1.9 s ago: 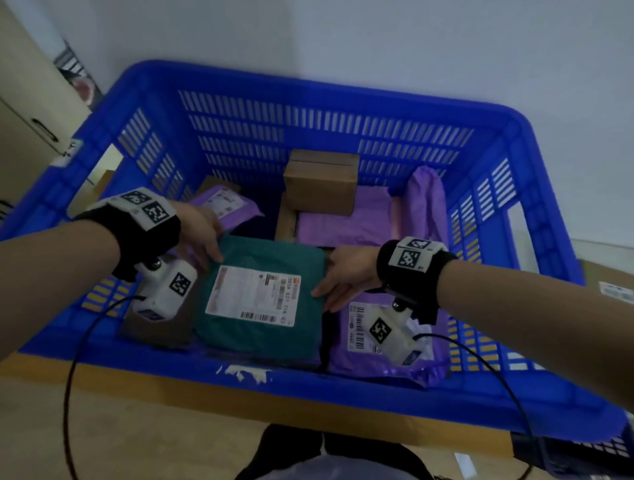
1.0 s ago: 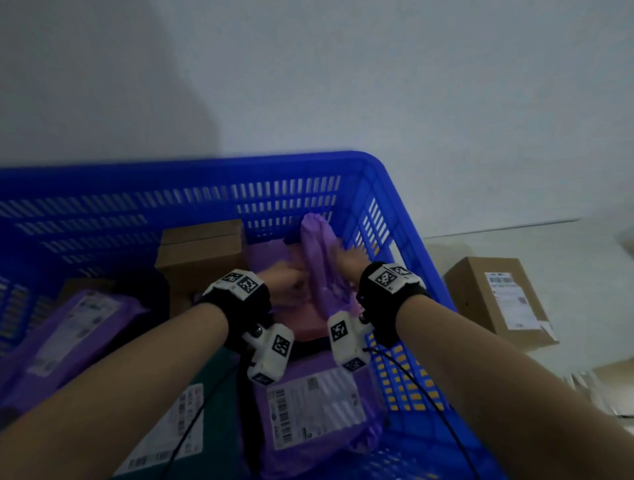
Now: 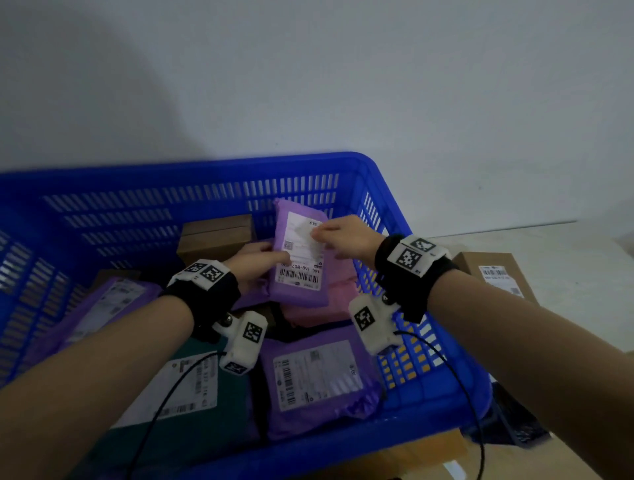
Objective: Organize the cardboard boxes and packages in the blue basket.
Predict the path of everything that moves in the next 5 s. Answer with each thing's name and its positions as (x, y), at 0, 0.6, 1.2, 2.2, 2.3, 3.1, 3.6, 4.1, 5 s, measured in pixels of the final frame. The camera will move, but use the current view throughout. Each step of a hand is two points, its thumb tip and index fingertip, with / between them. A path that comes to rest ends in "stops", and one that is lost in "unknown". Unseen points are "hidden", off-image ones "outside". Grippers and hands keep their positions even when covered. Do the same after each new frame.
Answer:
purple mailer with barcode label: (300, 253) (289, 282) (293, 330) (309, 391) stops
small cardboard box with white label: (215, 239) (215, 239) (215, 239) (215, 239) (215, 239) (221, 244) (230, 241) (203, 238) (127, 217)
left hand: (290, 265)/(294, 253) (266, 280)/(275, 266) (243, 318)/(251, 313) (248, 320)/(252, 311) (239, 304)/(241, 300) (200, 270)/(189, 253) (208, 255)/(195, 244) (150, 222)/(175, 243) (102, 224)/(79, 225)
right hand: (311, 230)/(311, 234) (322, 260)/(319, 252) (331, 316)/(320, 291) (321, 319)/(335, 314) (310, 296)/(325, 297) (254, 262)/(258, 242) (261, 263)/(262, 252) (241, 246)/(244, 233) (174, 206)/(190, 208)

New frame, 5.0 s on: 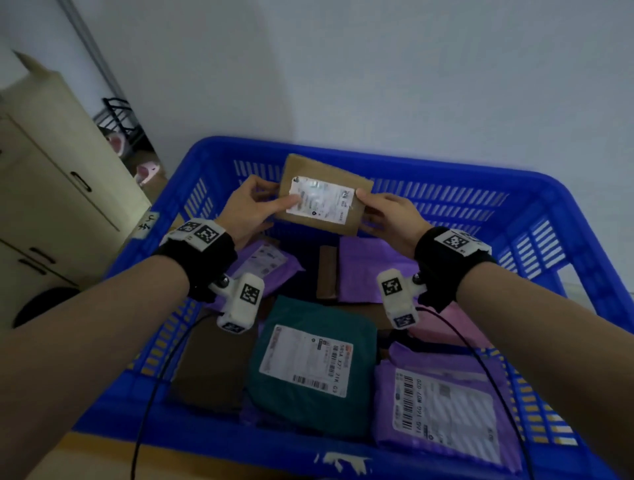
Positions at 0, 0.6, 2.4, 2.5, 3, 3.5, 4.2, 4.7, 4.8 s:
small cardboard box with white label: (323, 196) (301, 228) (272, 254) (267, 254) (265, 238) stops
small purple mailer with white label: (263, 267) (263, 267) (254, 250) (256, 251) (258, 264) (261, 256) (337, 262) (321, 261) (323, 239)
left hand: (298, 197)/(280, 194) (290, 215)/(293, 196) (243, 262)/(237, 268) (251, 258)/(243, 262) (242, 268)/(235, 263) (244, 252)/(242, 255) (296, 267)/(308, 261) (244, 250)/(244, 240) (240, 256)/(239, 247)
right hand: (354, 193)/(361, 198) (316, 244)/(321, 225) (290, 271)/(294, 264) (289, 267)/(292, 268) (268, 257)/(279, 258) (266, 258)/(267, 252) (357, 258)/(351, 253) (299, 218)/(299, 214) (281, 234)/(282, 234)

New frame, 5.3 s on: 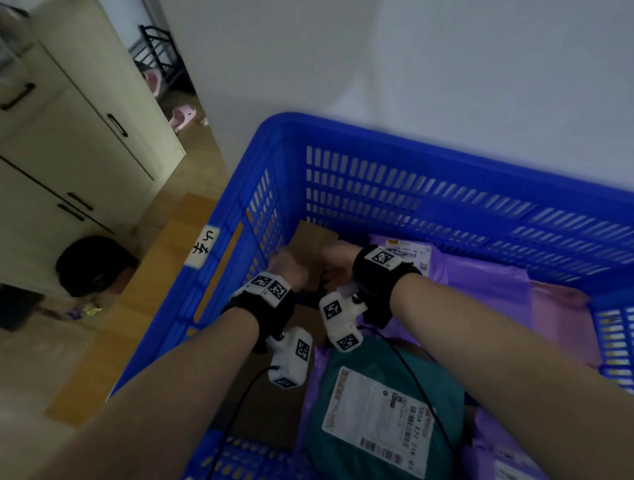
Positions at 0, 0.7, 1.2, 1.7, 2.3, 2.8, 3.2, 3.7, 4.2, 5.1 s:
small purple mailer with white label: (408, 259) (408, 259) (408, 259) (408, 259) (408, 259) (408, 259) (395, 294) (400, 293) (379, 273) (344, 267)
small narrow cardboard box with label: (310, 249) (312, 242) (303, 267) (307, 262) (326, 254) (312, 262) (314, 272) (308, 299) stops
left hand: (304, 269)/(288, 252) (315, 257)/(321, 253) (291, 284)/(292, 283) (294, 280)/(287, 277) (301, 268)/(301, 237) (314, 283)/(299, 242) (325, 268)/(320, 250) (370, 289)/(368, 273) (346, 247)/(322, 213) (303, 272)/(305, 248)
right hand: (314, 260)/(313, 266) (317, 246)/(316, 263) (333, 275)/(334, 275) (304, 272)/(316, 270) (318, 259)/(328, 261) (325, 288)/(318, 286) (387, 257)/(380, 251) (428, 302)/(442, 305) (394, 259)/(396, 257) (381, 264)/(380, 249)

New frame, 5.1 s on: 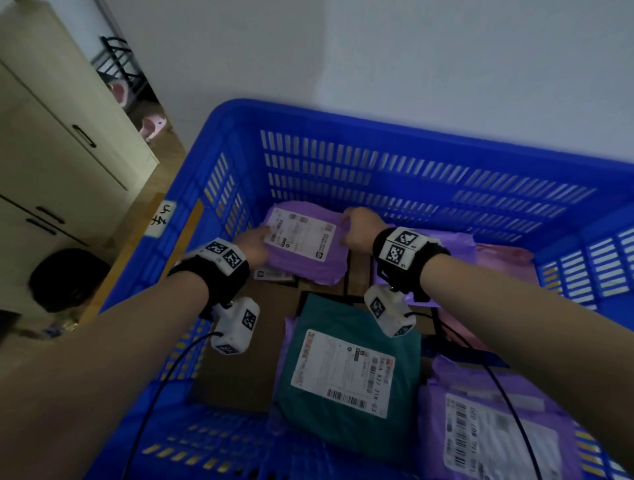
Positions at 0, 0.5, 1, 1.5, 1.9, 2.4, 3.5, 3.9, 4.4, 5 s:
large flat cardboard box: (243, 356) (243, 356) (243, 356) (267, 343) (267, 349) (266, 353) (275, 306) (315, 241) (336, 219) (300, 245)
right hand: (341, 237)/(341, 225) (303, 297)/(303, 294) (309, 300)/(301, 296) (298, 285)/(299, 297) (296, 287)/(298, 301) (293, 291)/(291, 303) (309, 254)/(303, 219) (379, 207)/(378, 150) (377, 279)/(380, 140) (368, 182)/(368, 163)

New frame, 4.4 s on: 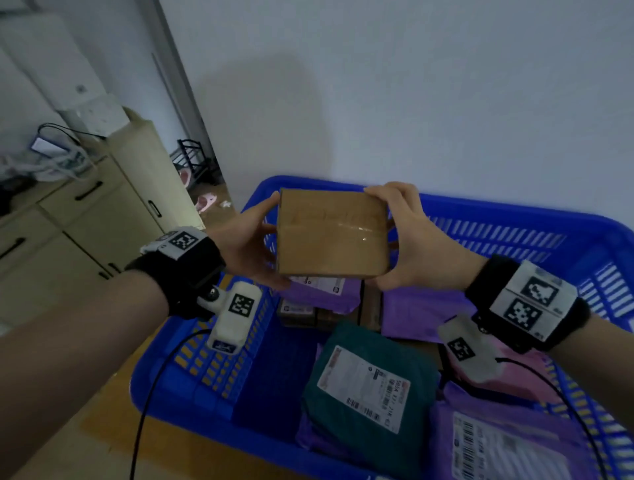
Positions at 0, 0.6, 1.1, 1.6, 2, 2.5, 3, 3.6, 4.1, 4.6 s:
large flat cardboard box: (332, 234) (313, 259) (291, 300) (301, 329) (281, 357) (283, 365) (284, 370) (280, 375) stops
flat purple mailer marked 20R: (424, 313) (424, 313) (424, 313) (424, 313) (424, 313) (424, 313) (424, 313) (424, 313) (447, 293) (458, 288)
left hand: (286, 193)/(296, 232) (292, 261)/(281, 227) (283, 282)/(275, 255) (302, 301)/(295, 264) (284, 327)/(277, 305) (297, 308)/(301, 307) (279, 309)/(291, 310) (329, 281)/(333, 280) (385, 298)/(380, 298) (394, 295)/(394, 294)
right hand: (366, 284)/(363, 193) (362, 223)/(367, 213) (329, 275)/(330, 260) (338, 304)/(337, 298) (316, 321)/(319, 320) (314, 331)/(304, 305) (308, 337)/(293, 313) (343, 301)/(337, 289) (472, 314)/(482, 304) (476, 303)/(469, 289)

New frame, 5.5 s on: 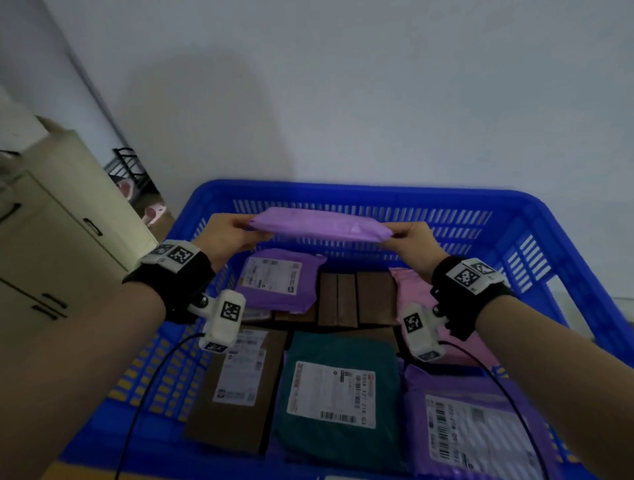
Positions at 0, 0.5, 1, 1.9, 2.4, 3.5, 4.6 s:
flat purple mailer marked 20R: (320, 225) (297, 221) (288, 265) (243, 352) (236, 388) stops
small taped cardboard box: (338, 300) (338, 300) (338, 300) (338, 300) (338, 300) (333, 288) (323, 256)
left hand: (268, 236)/(269, 218) (257, 224)/(242, 209) (244, 253)/(223, 229) (218, 327)/(211, 313) (256, 297)/(251, 300) (318, 297)/(319, 295) (332, 274)/(305, 244)
right hand: (373, 239)/(370, 225) (344, 232)/(341, 240) (327, 251)/(331, 242) (291, 319)/(283, 312) (292, 313)/(287, 309) (354, 303)/(344, 294) (332, 275)/(348, 254)

